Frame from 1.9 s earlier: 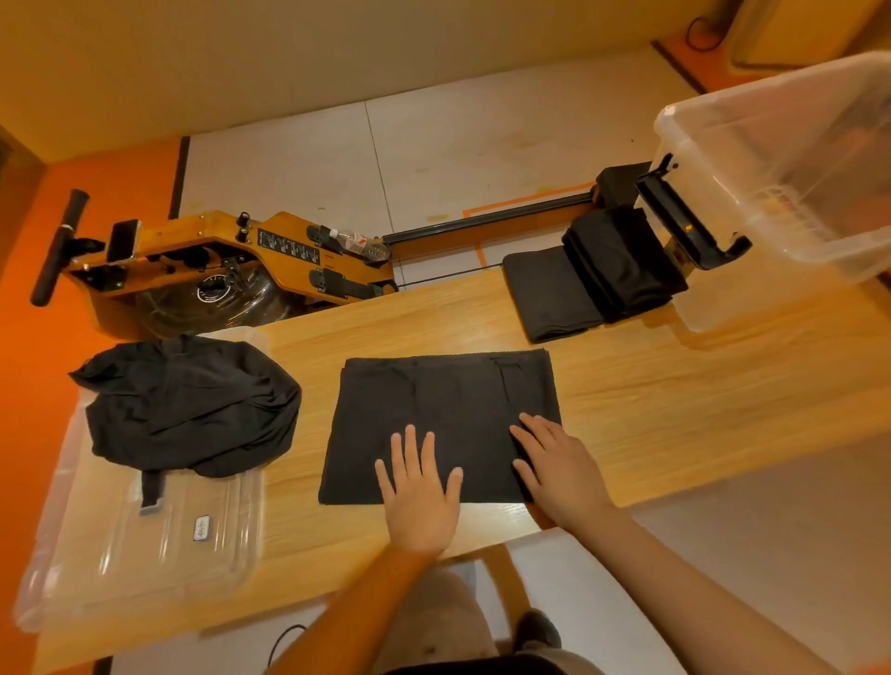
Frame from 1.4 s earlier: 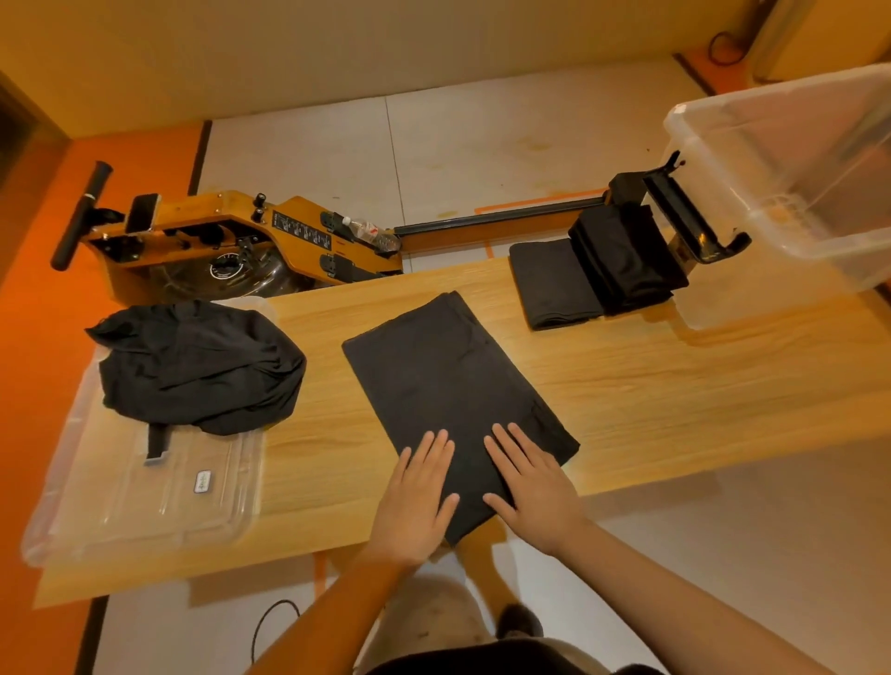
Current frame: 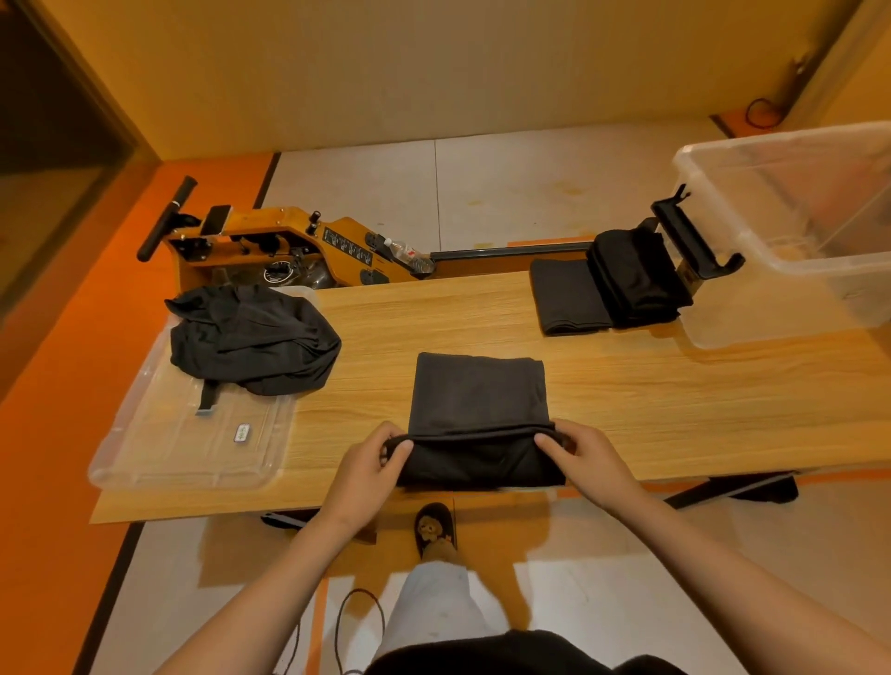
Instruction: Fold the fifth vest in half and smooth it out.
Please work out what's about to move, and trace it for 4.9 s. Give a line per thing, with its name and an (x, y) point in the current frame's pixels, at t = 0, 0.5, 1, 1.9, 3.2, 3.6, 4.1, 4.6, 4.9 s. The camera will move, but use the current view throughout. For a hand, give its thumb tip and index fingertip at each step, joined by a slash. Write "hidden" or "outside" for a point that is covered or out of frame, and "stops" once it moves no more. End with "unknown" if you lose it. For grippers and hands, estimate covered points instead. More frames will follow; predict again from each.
black vest: (477, 422) (480, 406) (479, 402) (477, 403) (441, 401) (436, 407) (451, 446) (446, 419) (449, 412)
left hand: (411, 441)/(412, 451) (429, 350)/(428, 356) (422, 346)/(424, 346) (464, 393)/(449, 371) (432, 400)/(439, 359) (448, 475)/(427, 419) (400, 529)/(435, 470) (406, 440)/(411, 438) (401, 392)/(407, 402)
right hand: (534, 435)/(533, 435) (538, 367)/(537, 377) (536, 358)/(543, 366) (473, 393)/(475, 368) (462, 435)/(470, 405) (439, 457)/(452, 411) (494, 509)/(478, 459) (490, 433)/(488, 427) (479, 379)/(486, 383)

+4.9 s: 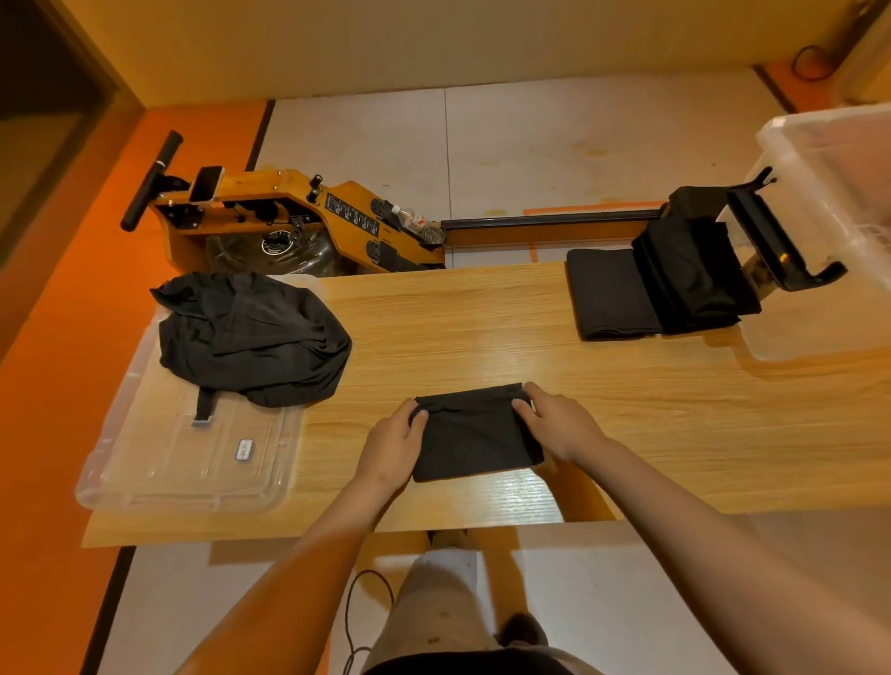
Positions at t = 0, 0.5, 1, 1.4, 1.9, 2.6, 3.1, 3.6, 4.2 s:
black vest: (476, 433) (471, 427) (475, 418) (467, 424) (472, 443) (505, 358) (609, 289) (609, 298) (616, 284)
left hand: (423, 410)/(429, 419) (423, 395)/(400, 402) (459, 433)/(455, 409) (455, 432)/(442, 393) (446, 408)/(451, 389) (495, 311)/(496, 306) (632, 236)/(623, 242) (632, 253)/(623, 253) (626, 227)/(624, 216)
right hand: (512, 397)/(518, 399) (515, 384)/(533, 400) (466, 439)/(464, 413) (471, 422)/(481, 394) (499, 411)/(491, 385) (534, 353)/(542, 359) (644, 283)/(643, 291) (647, 291)/(662, 278) (620, 294)/(621, 280)

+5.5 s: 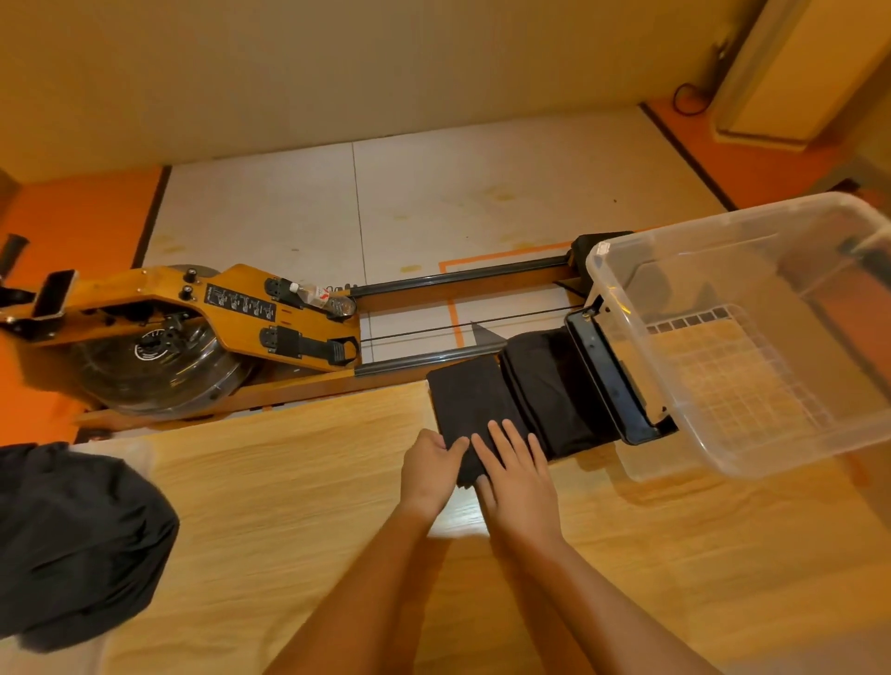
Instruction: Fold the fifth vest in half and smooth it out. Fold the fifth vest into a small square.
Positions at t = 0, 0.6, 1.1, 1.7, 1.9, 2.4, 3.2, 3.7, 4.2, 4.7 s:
black vest: (72, 543) (72, 543) (72, 543) (72, 543) (69, 525) (186, 546) (322, 578) (324, 577) (303, 598) (304, 582)
left hand: (461, 434)/(448, 448) (464, 416)/(433, 377) (438, 430)/(420, 386) (150, 579)/(95, 531) (110, 594)/(104, 572) (241, 577)/(251, 564) (215, 537)/(183, 499) (170, 555)/(156, 543) (83, 566)/(98, 560) (124, 593)/(117, 585)
right hand: (482, 484)/(480, 441) (469, 497)/(482, 440) (467, 495)/(479, 439) (172, 598)/(186, 532) (115, 608)/(141, 533) (309, 544)/(299, 549) (295, 582)/(323, 526) (380, 587)/(379, 575) (408, 488)/(405, 476) (424, 544)/(426, 540)

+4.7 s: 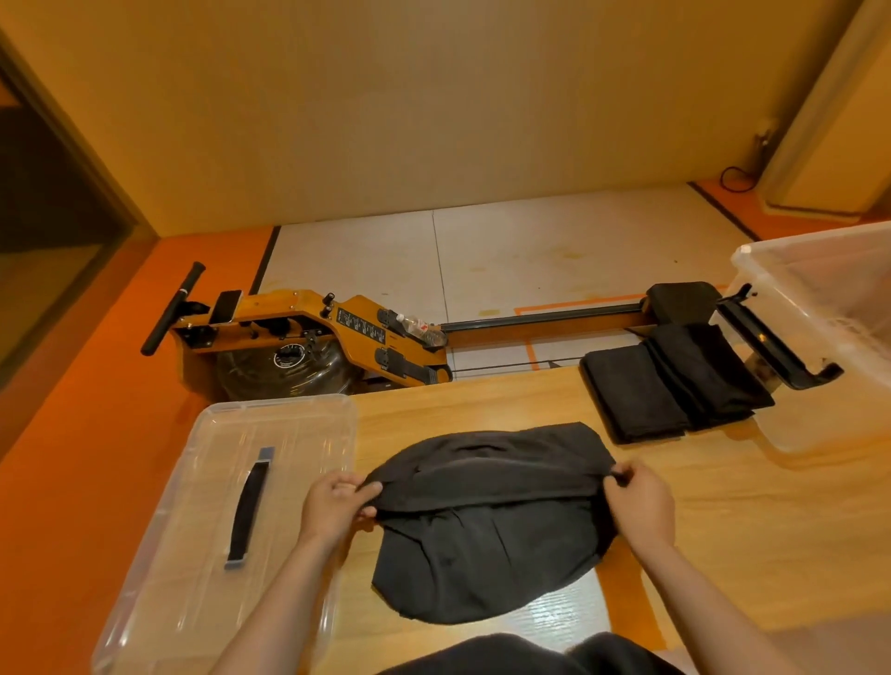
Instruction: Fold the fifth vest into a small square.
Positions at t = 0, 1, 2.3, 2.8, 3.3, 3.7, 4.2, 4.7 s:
black vest: (490, 518) (493, 523) (467, 477) (434, 326) (441, 160) (453, 314) (491, 439) (523, 531)
left hand: (376, 490)/(364, 488) (403, 515)/(389, 531) (299, 372)/(292, 364) (220, 166)/(230, 162) outside (271, 287)/(267, 276) (296, 500)/(300, 490) outside/(313, 673)
right hand: (610, 477)/(611, 475) (529, 471)/(544, 458) (580, 342)/(583, 333) (604, 130)/(605, 142) outside (635, 248)/(639, 225) (690, 431)/(682, 424) (769, 578)/(757, 579)

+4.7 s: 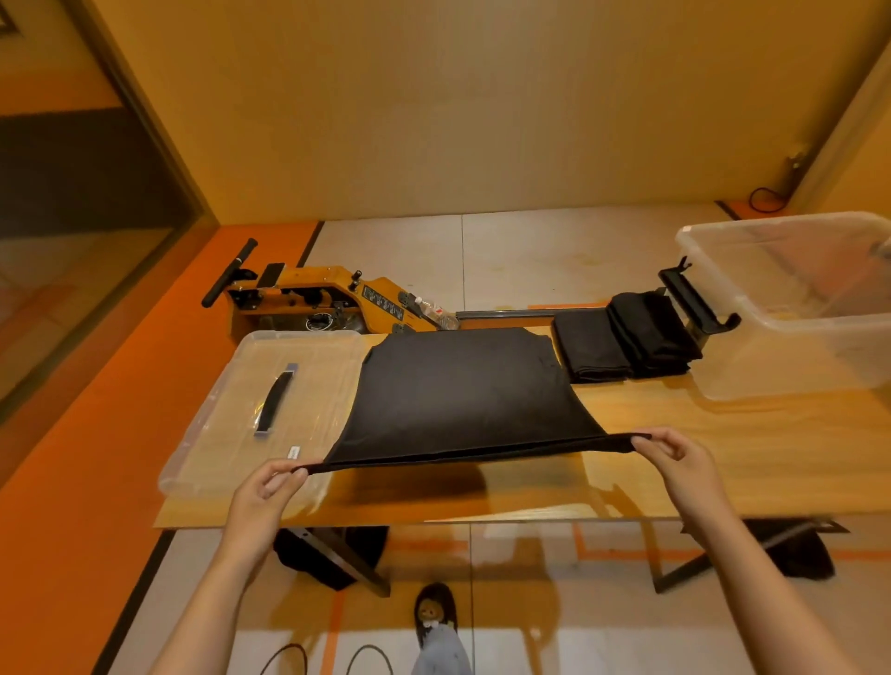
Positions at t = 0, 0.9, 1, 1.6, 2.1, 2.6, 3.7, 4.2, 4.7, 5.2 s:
black vest: (464, 398) (473, 462) (474, 468) (482, 478) (465, 435) (461, 407) (459, 402) (475, 423) (471, 432) (472, 390)
left hand: (306, 470)/(309, 466) (309, 531)/(312, 539) (309, 534)/(313, 542) (308, 511)/(314, 519) (326, 398)/(329, 405) (360, 328)/(362, 333) (451, 421)/(442, 394) (439, 439)/(440, 414) (449, 466)/(440, 431) (446, 403)/(448, 371)
right hand: (633, 437)/(626, 439) (666, 521)/(658, 524) (667, 525)/(662, 529) (658, 498)/(651, 507) (600, 379)/(595, 386) (550, 314)/(554, 307) (487, 413)/(491, 391) (478, 461)/(495, 466) (486, 451)/(497, 440) (476, 396)/(493, 377)

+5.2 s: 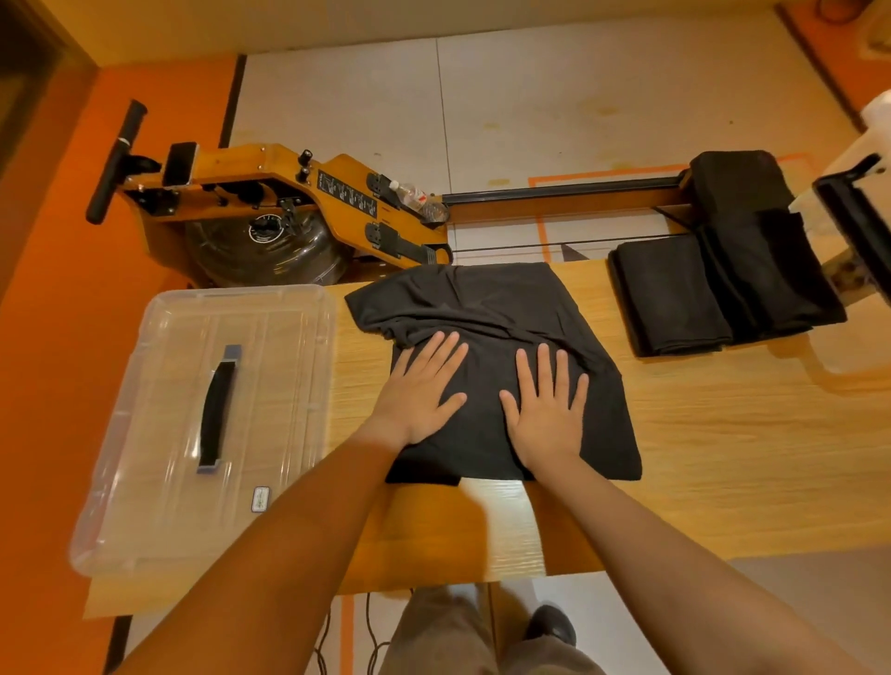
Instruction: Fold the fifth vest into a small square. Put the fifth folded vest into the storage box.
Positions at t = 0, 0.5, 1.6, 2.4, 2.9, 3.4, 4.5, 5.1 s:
black vest: (498, 373) (495, 393) (516, 444) (510, 456) (557, 428) (582, 432) (562, 436) (546, 415)
left hand: (462, 392)/(460, 341) (470, 529)/(448, 465) (406, 590)/(400, 530) (503, 583)/(428, 527) (575, 536)/(514, 490) (558, 530)/(531, 481) (538, 533)/(547, 506) (473, 376)/(519, 345)
right hand: (508, 389)/(528, 350) (504, 495)/(508, 442) (451, 608)/(427, 528) (439, 510)/(422, 533) (631, 417)/(586, 417) (673, 405)/(629, 411) (653, 409)/(609, 402) (556, 376)/(526, 386)

